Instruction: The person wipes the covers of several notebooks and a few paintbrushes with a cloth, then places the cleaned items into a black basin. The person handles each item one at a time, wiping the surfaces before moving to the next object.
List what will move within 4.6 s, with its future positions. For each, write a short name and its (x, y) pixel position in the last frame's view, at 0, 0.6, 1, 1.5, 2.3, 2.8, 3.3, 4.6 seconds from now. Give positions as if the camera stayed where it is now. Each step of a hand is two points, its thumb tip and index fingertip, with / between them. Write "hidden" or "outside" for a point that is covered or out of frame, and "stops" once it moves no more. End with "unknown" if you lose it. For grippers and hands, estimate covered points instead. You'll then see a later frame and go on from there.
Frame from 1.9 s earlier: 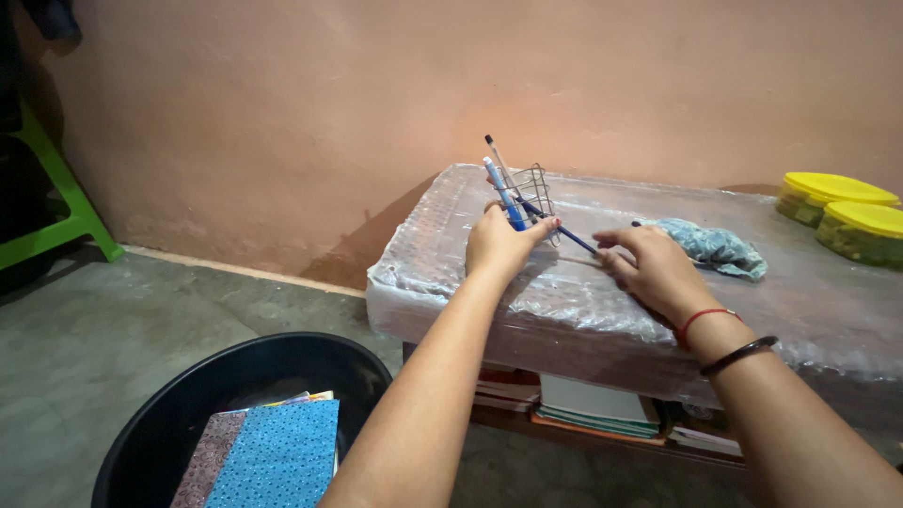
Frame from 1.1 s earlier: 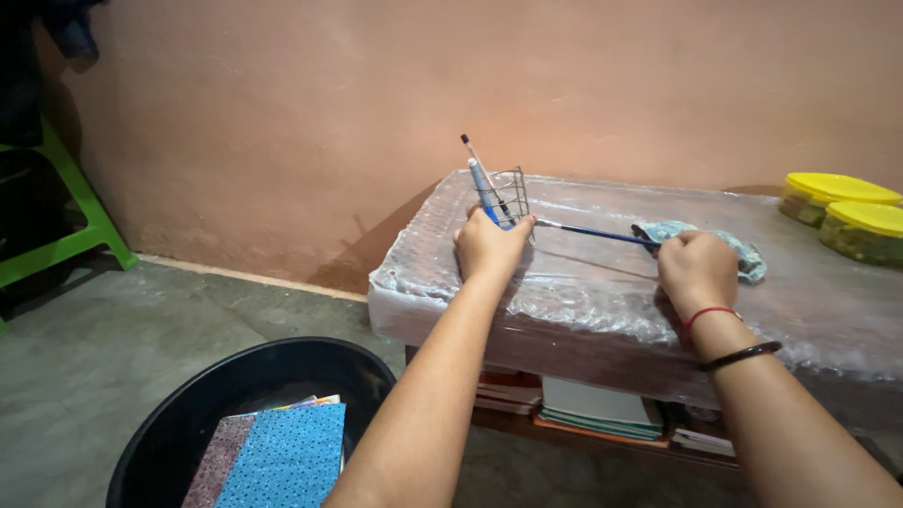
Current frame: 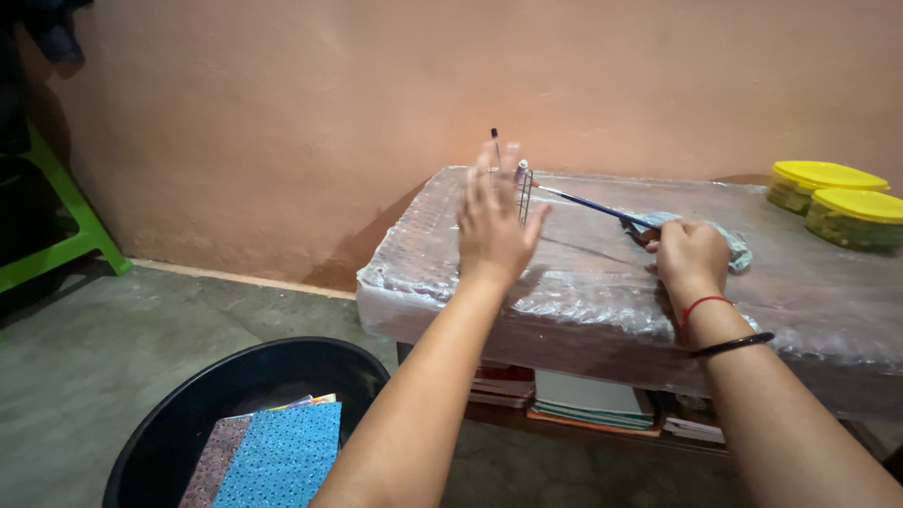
dark blue paintbrush: (598, 207) (618, 207) (632, 219) (650, 198) (632, 211) (661, 229) (662, 237) (647, 218)
crumpled blue-grey cloth: (701, 237) (701, 237) (701, 237) (681, 216) (666, 216) (674, 228) (701, 229) (642, 225)
left hand: (550, 205)/(507, 143) (569, 218)/(580, 182) (586, 225)/(603, 197) (618, 225)/(611, 217) (600, 224)/(602, 229) (622, 239)/(620, 242) (624, 248)/(625, 259) (608, 235)/(604, 245)
right hand: (671, 226)/(648, 234) (682, 222)/(664, 227) (698, 229)/(680, 232) (648, 239)/(685, 210) (664, 209)/(648, 213) (664, 217)/(653, 219) (707, 215)/(695, 213) (638, 214)/(624, 225)

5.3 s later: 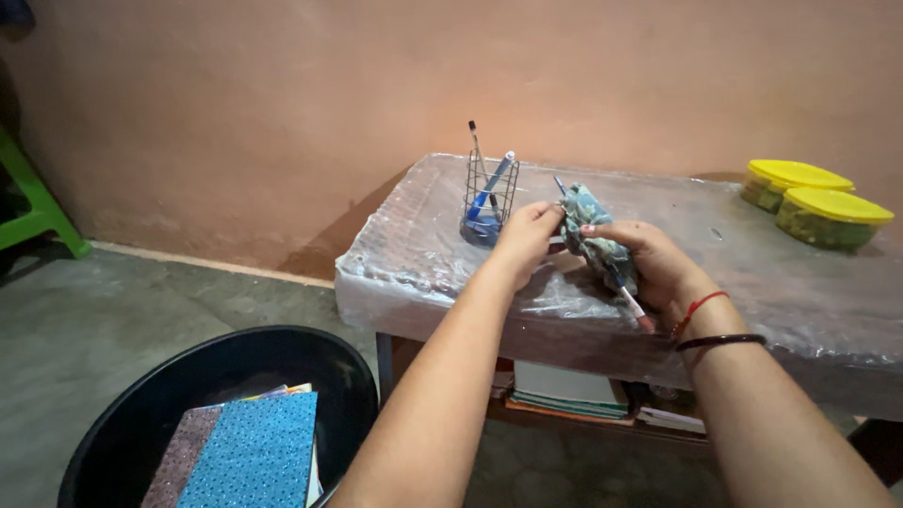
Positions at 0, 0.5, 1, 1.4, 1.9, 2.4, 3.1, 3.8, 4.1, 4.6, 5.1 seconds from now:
dark blue paintbrush: (604, 257) (607, 255) (593, 196) (589, 188) (590, 190) (572, 125) (614, 208) (707, 211) (766, 256) (734, 226) (756, 267)
crumpled blue-grey cloth: (597, 237) (593, 239) (625, 238) (609, 239) (609, 239) (627, 229) (639, 215) (635, 238) stops
left hand: (562, 202)/(574, 215) (548, 194)/(551, 199) (552, 185)/(568, 195) (575, 208)/(578, 222) (589, 189)/(597, 194) (578, 111)/(586, 123) (632, 185)/(625, 199) (692, 196)/(671, 193) (657, 217)/(653, 209) (584, 228)/(582, 217) (470, 207)/(427, 193)
right hand: (590, 228)/(586, 241) (591, 232)/(585, 248) (630, 214)/(616, 233) (609, 219)/(597, 235) (599, 221)/(589, 235) (629, 204)/(624, 220) (654, 217)/(659, 226) (731, 233)/(728, 234) (793, 268)/(799, 267) (740, 236)/(748, 234) (529, 170)/(532, 166)

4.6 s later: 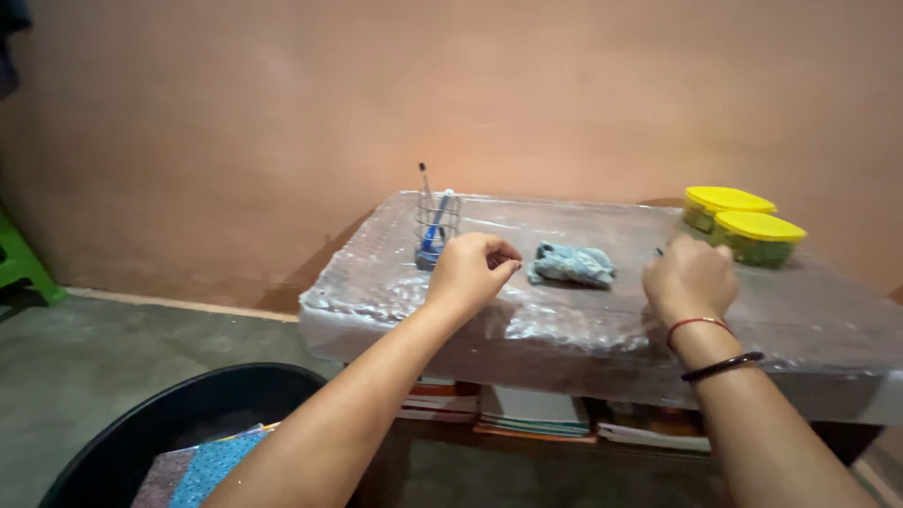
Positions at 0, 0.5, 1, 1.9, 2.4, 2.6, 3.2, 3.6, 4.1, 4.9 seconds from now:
dark blue paintbrush: (660, 254) (685, 291) stops
light blue pen: (437, 220) (437, 220) (432, 219) (460, 174) (524, 224) (529, 245) (527, 274) (540, 289) (526, 267) (523, 261)
blue pen cap: (430, 237) (430, 237) (428, 238) (447, 193) (495, 232) (502, 245) (509, 245) stops
left hand: (518, 261)/(516, 252) (417, 246)/(377, 235) (435, 271)/(402, 248) (439, 271)/(417, 264) (478, 264)/(444, 229) (510, 256)/(502, 239) (507, 243)/(507, 232) (511, 248)/(516, 242) (509, 244)/(515, 250) (510, 242)/(512, 242)
right hand: (660, 263)/(668, 260) (469, 211)/(473, 208) (444, 193)/(448, 213) (462, 157)/(462, 152) (549, 207)/(549, 212) (554, 235)/(556, 237) (528, 262)/(515, 266) (522, 267)/(515, 280) (522, 267)/(518, 284) (524, 263)/(519, 289)

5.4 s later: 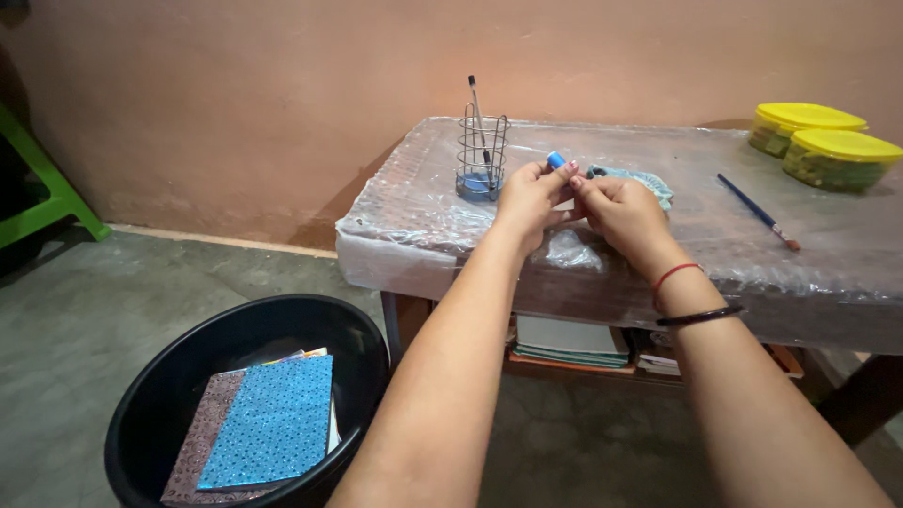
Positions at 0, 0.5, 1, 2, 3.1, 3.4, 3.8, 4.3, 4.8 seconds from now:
light blue pen: (571, 178) (568, 181) (590, 193) (634, 201) (631, 213) (625, 197) (624, 175) (597, 165) (588, 160)
blue pen cap: (559, 164) (555, 168) (575, 167) (619, 163) (556, 187) hidden hidden hidden hidden
left hand: (568, 164)/(572, 170) (576, 161)/(565, 175) (555, 162)/(559, 166) (584, 178)/(582, 181) (571, 193)/(578, 173) (571, 208)/(578, 188) (602, 184)/(582, 186) (582, 180)/(576, 179) (573, 178)/(574, 176)
right hand: (577, 181)/(571, 209) (574, 182)/(576, 203) (591, 180)/(582, 200) (627, 165)/(606, 169) (639, 186)/(624, 177) (638, 181)/(632, 168) (646, 169)/(649, 160) (630, 187)/(649, 157) (629, 171)/(646, 178)

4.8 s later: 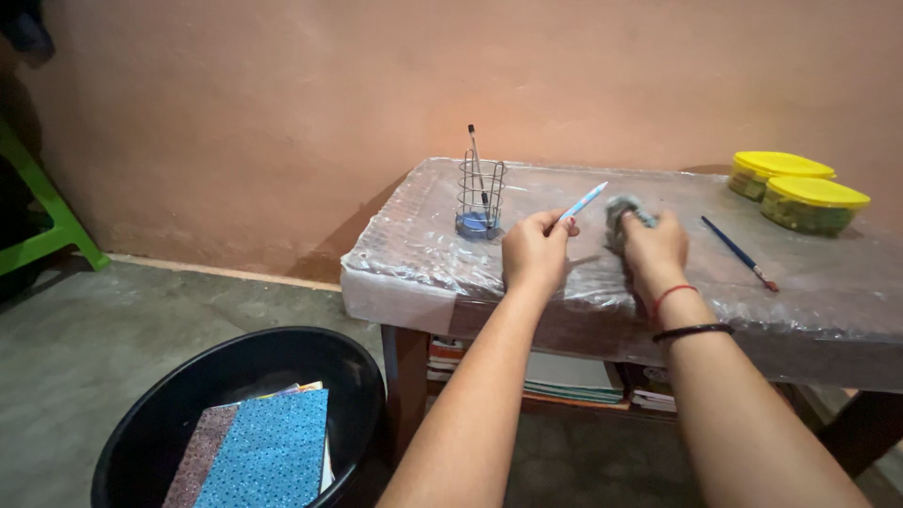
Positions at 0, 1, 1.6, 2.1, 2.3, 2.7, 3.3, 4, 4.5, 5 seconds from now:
crumpled blue-grey cloth: (626, 223) (634, 217) (590, 239) (590, 251) (577, 256) (571, 259) (616, 240) (634, 239) (638, 225) (584, 238)
light blue pen: (583, 203) (606, 228) (591, 206) (589, 208) (569, 217) (556, 215) (613, 207) (598, 227) (587, 241) (587, 241)
left hand: (569, 219)/(570, 218) (590, 240)/(588, 241) (584, 229)/(587, 220) (578, 217)/(566, 214) (578, 214)/(567, 211) (560, 200)/(557, 202) (572, 245)/(562, 229) (561, 226)/(552, 222) (554, 232)/(548, 212) (561, 239)/(560, 222)
right hand: (622, 213)/(638, 219) (643, 208)/(649, 204) (604, 226)/(602, 222) (594, 232)/(590, 220) (583, 244)/(584, 232) (580, 249)/(589, 235) (625, 227)/(645, 225) (654, 200)/(669, 219) (646, 200)/(660, 201) (581, 224)/(570, 213)

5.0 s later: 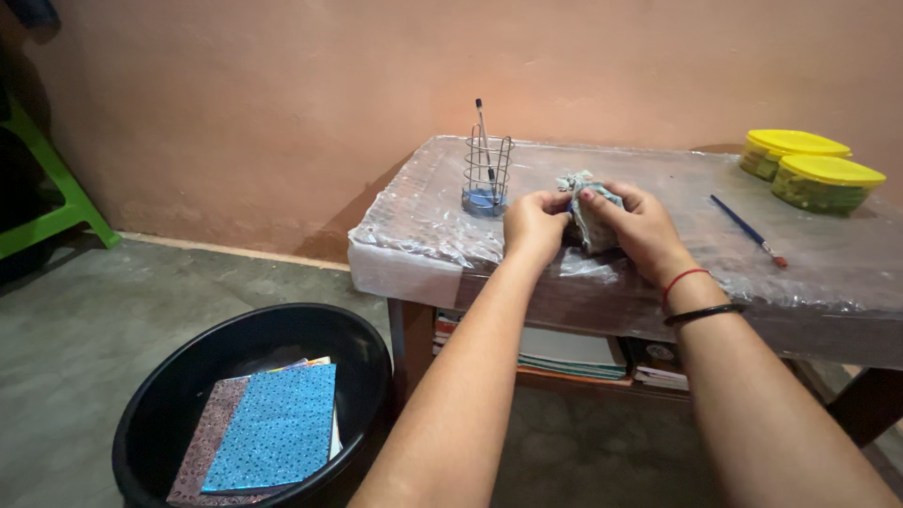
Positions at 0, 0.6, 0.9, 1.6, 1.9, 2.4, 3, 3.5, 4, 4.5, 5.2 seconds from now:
crumpled blue-grey cloth: (593, 210) (617, 208) (604, 214) (598, 219) (666, 189) (651, 201) (660, 206) stops
light blue pen: (594, 216) (594, 216) (594, 216) (594, 216) (594, 216) (594, 216) (584, 212) (613, 182) (613, 197) (604, 202) (593, 212)
blue pen cap: (570, 202) (581, 203) (551, 201) (558, 204) (553, 201) (556, 191) (552, 200) (553, 198) (553, 200) (557, 206) (562, 213)
left hand: (567, 215)/(567, 199) (578, 218)/(576, 201) (557, 198)/(540, 181) (562, 196)/(548, 185) (555, 195)/(535, 185) (562, 192)/(566, 180) (557, 197)/(563, 188) (550, 194)/(560, 188) (573, 199)/(570, 191) (575, 206)/(574, 200) (579, 215)/(575, 210)
right hand: (588, 199)/(577, 188) (615, 188)/(622, 186) (601, 197)/(602, 189) (592, 208)/(601, 197) (662, 170)/(688, 173) (659, 207)/(673, 181) (589, 222)/(599, 217) (626, 194)/(617, 184) (615, 195)/(614, 195) (611, 200)/(609, 200) (604, 207)/(601, 211)

